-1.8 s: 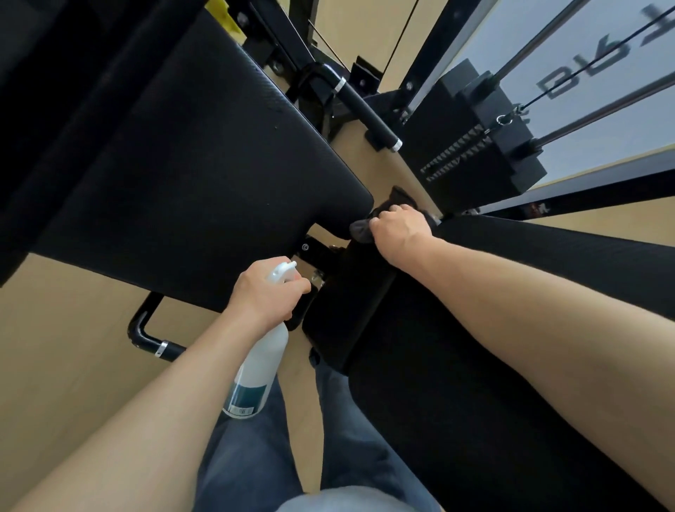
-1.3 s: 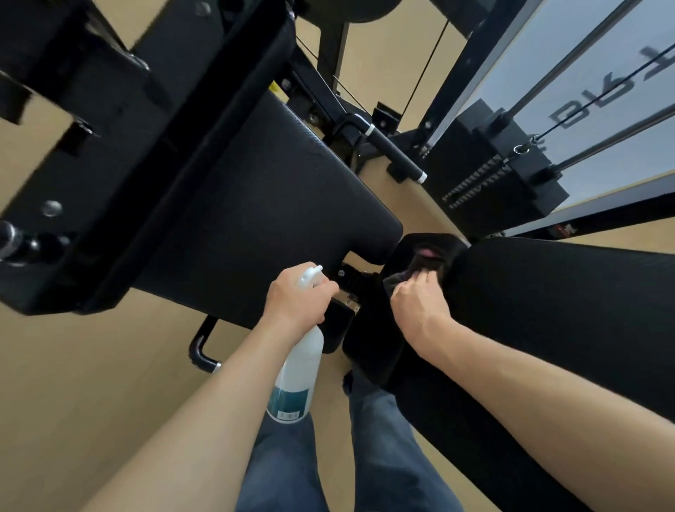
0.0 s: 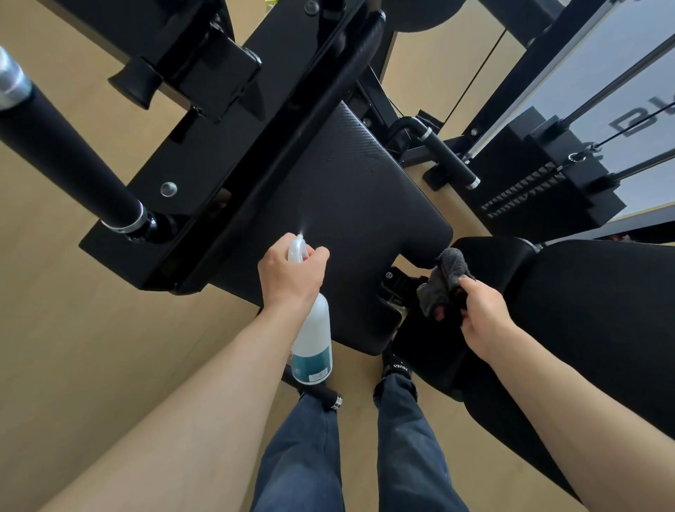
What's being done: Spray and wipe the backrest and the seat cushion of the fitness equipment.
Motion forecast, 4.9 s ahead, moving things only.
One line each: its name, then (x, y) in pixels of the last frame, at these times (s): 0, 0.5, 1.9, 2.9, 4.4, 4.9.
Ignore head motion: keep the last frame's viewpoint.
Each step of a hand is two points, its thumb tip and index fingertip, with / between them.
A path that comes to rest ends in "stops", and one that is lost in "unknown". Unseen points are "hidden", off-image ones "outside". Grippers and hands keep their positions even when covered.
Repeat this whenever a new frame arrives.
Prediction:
white spray bottle with teal label: (310, 322) (324, 309) (220, 441) (227, 319) (245, 328) (245, 335)
dark gray cleaning cloth: (444, 283) (448, 287) (324, 359) (219, 261) (301, 303) (305, 315)
left hand: (318, 249)/(310, 264) (327, 224)/(319, 243) (213, 374)/(208, 379) (200, 277)/(204, 279) (243, 290)/(219, 279) (261, 296)/(212, 281)
right hand: (459, 278)/(450, 271) (466, 283)/(455, 276) (337, 353)/(318, 354) (207, 274)/(194, 246) (292, 318)/(290, 291) (302, 331)/(299, 306)

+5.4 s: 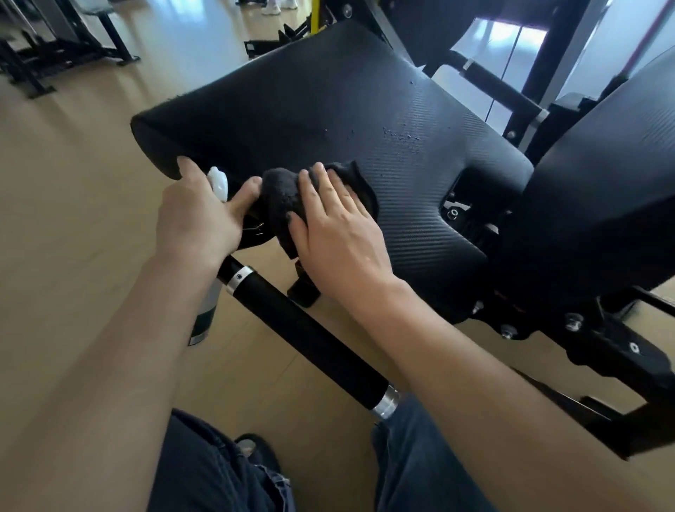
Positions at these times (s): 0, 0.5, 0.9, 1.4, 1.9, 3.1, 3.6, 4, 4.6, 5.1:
white spray bottle with teal label: (208, 274) (209, 270) (208, 271) (213, 245) (212, 249) (197, 234) (195, 232) (195, 231) (185, 227) (208, 214)
dark gray cleaning cloth: (314, 201) (423, 243) (396, 234) (401, 231) (391, 221) (201, 117) (245, 101) (220, 131) (300, 136) (351, 158)
left hand: (255, 175)/(186, 162) (255, 173)/(188, 160) (254, 175)/(198, 171) (253, 173)/(199, 168) (251, 173)/(184, 151) (212, 182)/(210, 186) (210, 189)/(196, 162) (204, 177)/(205, 174) (238, 170)/(236, 132) (236, 158)/(249, 157)
right hand: (295, 212)/(311, 175) (422, 246)/(450, 223) (392, 242)/(417, 209) (376, 228)/(417, 210) (377, 226)/(399, 199) (183, 127)/(161, 102) (237, 80)/(232, 70) (214, 133)/(191, 108) (291, 133)/(287, 104) (349, 141)/(350, 115)

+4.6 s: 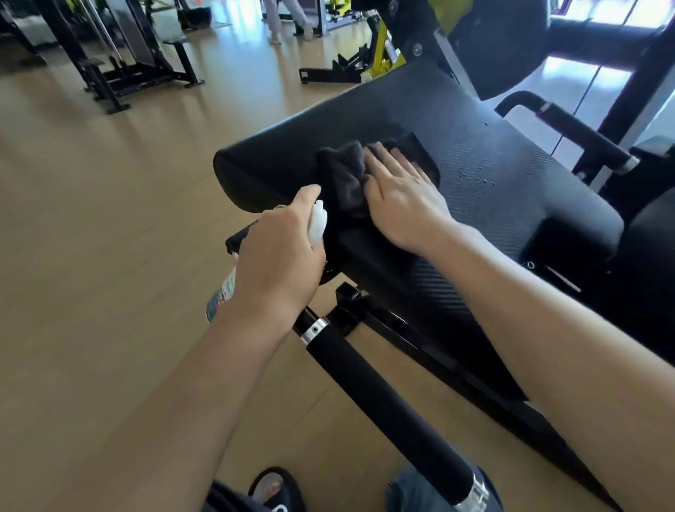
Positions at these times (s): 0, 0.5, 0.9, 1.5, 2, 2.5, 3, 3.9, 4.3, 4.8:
white spray bottle with teal label: (258, 266) (281, 254) (275, 250) (310, 207) (375, 163) (361, 174) (348, 177) (344, 178) (345, 186) (342, 194)
dark gray cleaning cloth: (374, 177) (422, 201) (439, 243) (471, 200) (472, 211) (470, 203) (480, 157) (416, 91) (392, 108) (380, 96)
left hand: (316, 213)/(317, 175) (316, 200)/(326, 199) (329, 149)/(302, 175) (394, 126)/(362, 141) (448, 93)/(419, 100) (424, 120)/(393, 128) (397, 140)/(397, 145) (380, 150)/(392, 151) (382, 151)/(382, 159) (379, 152)/(377, 168)
right hand: (367, 175)/(364, 144) (424, 185)/(425, 157) (431, 239)/(442, 200) (455, 187)/(479, 167) (450, 204)/(480, 186) (455, 195)/(484, 184) (469, 152)/(485, 136) (385, 79)/(387, 72) (385, 118)/(370, 96) (363, 100)/(358, 87)

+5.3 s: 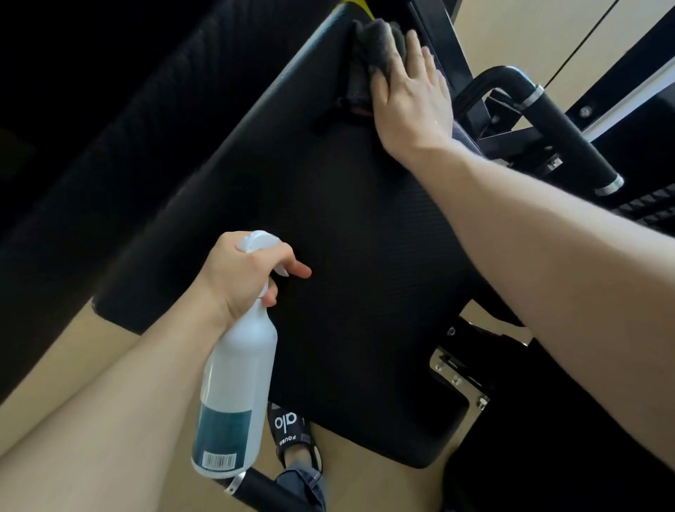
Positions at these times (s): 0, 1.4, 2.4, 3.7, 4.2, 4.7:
white spray bottle with teal label: (237, 363) (270, 363) (269, 364) hidden (24, 480) outside
dark gray cleaning cloth: (380, 68) (405, 183) (506, 268) (269, 330) (152, 285) (134, 284)
left hand: (286, 259)/(289, 272) (354, 287)/(348, 297) (351, 284)/(351, 297) unknown
right hand: (376, 75)/(388, 34) (393, 192)/(406, 149) (495, 243)/(536, 259) (263, 369)/(251, 319) (148, 291)/(154, 247) (157, 315)/(109, 291)

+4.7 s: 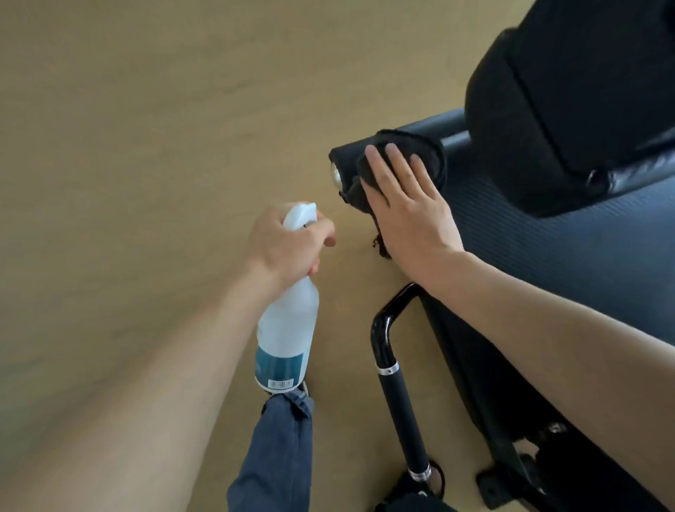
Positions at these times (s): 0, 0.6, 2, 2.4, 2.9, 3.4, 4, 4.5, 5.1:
white spray bottle with teal label: (288, 308) (274, 269) outside (352, 458) (268, 349) (319, 414) (335, 414) (328, 414) (328, 414)
dark gray cleaning cloth: (399, 174) (392, 221) (637, 505) (524, 366) (453, 318) (410, 289) (452, 381) (450, 409) (450, 384)
left hand: (328, 234)/(321, 243) (334, 199)/(328, 214) (454, 437)/(429, 433) (401, 369)/(395, 381) (319, 275)/(311, 288) (384, 341)/(357, 339) (376, 332)/(373, 325) (374, 334)/(372, 328) (378, 331)/(377, 327)
right hand: (392, 208)/(374, 167) (417, 281)/(384, 244) outside (532, 381)/(544, 337) (364, 220)/(356, 192) (427, 335)/(414, 300) (480, 424)/(456, 392) (470, 394)/(447, 395) (464, 433)/(456, 425)

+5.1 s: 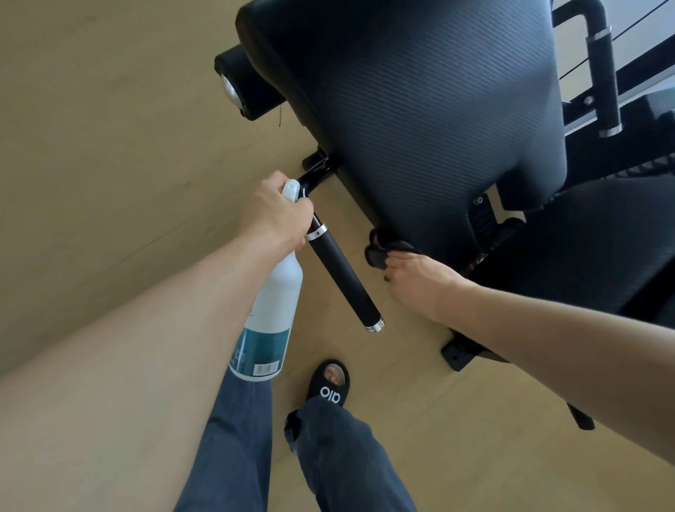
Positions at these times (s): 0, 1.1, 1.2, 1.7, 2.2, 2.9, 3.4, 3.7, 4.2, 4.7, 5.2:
white spray bottle with teal label: (271, 293) outside outside outside outside outside outside outside outside outside outside
dark gray cleaning cloth: (388, 250) (184, 29) (175, 3) outside outside outside outside outside outside outside outside
left hand: (298, 199)/(296, 197) outside outside outside outside outside outside outside outside outside outside
right hand: (408, 286)/(401, 284) (180, 4)/(200, 19) outside outside outside outside outside outside outside outside outside

